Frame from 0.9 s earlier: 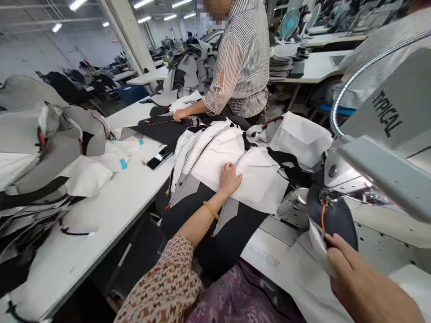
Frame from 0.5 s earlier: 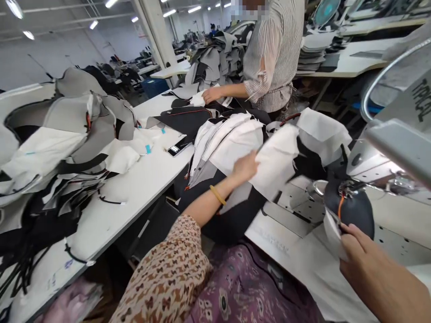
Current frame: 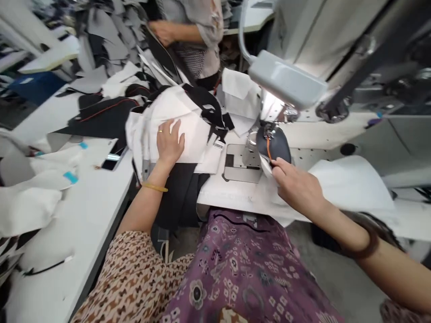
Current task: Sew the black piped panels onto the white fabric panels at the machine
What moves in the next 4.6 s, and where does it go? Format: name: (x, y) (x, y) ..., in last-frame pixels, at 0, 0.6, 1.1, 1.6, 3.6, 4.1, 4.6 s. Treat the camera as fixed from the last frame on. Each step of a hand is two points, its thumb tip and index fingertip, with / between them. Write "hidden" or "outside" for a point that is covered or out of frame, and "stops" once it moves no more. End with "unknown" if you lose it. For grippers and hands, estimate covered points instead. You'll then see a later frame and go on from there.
black and white panel with orange piping: (277, 161) (279, 159) (292, 169) (292, 171) (296, 169) stops
black, grey and white piped panel: (239, 100) (210, 88) (221, 109) (229, 110) (226, 109) (220, 114) (218, 111)
white and black panel with grey trim: (183, 144) (173, 140) stops
blue-handled thread snips: hidden hidden outside hidden hidden (320, 209) (238, 143)
left hand: (186, 137)/(183, 124) (246, 128)/(249, 133) (259, 124)/(258, 126) (252, 136)/(253, 136) (249, 131)/(248, 132) (247, 130)/(246, 131) (244, 128)/(244, 130)
right hand: (286, 177)/(279, 177) (287, 176)/(280, 177) (271, 186)/(270, 175) (279, 191)/(280, 181) unknown

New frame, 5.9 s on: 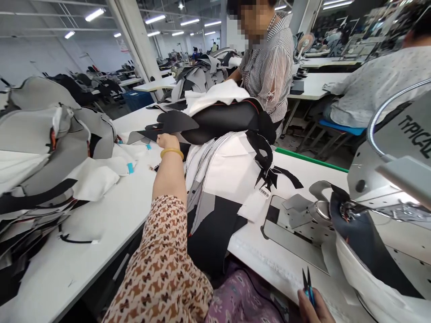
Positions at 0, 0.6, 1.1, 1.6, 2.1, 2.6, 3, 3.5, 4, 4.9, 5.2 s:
black and white panel with orange piping: (374, 260) (374, 260) (374, 260) (374, 260) (408, 290) (421, 261) (416, 262) (402, 273) (392, 269) (397, 252) (397, 252)
blue-handled thread snips: (308, 289) hidden hidden outside stops

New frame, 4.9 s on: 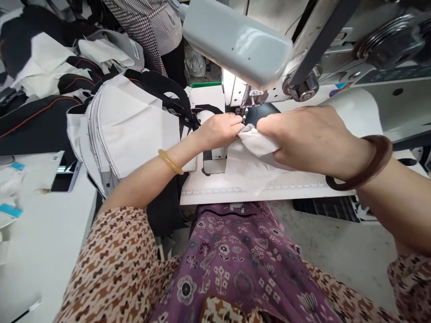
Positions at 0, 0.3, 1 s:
right hand: (281, 141)/(278, 139) (267, 147)/(267, 151) (256, 156)/(255, 166)

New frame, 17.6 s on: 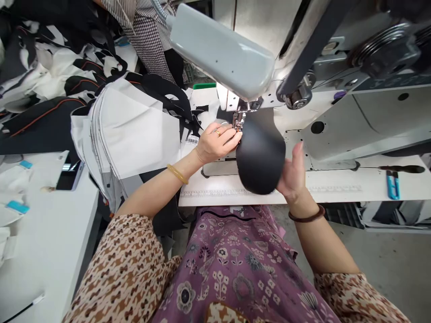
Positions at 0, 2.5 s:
black and white panel with orange piping: (259, 153) (252, 134)
white and black panel with grey trim: (138, 142) (187, 187)
left hand: (237, 140)/(240, 135) (196, 189)/(198, 182)

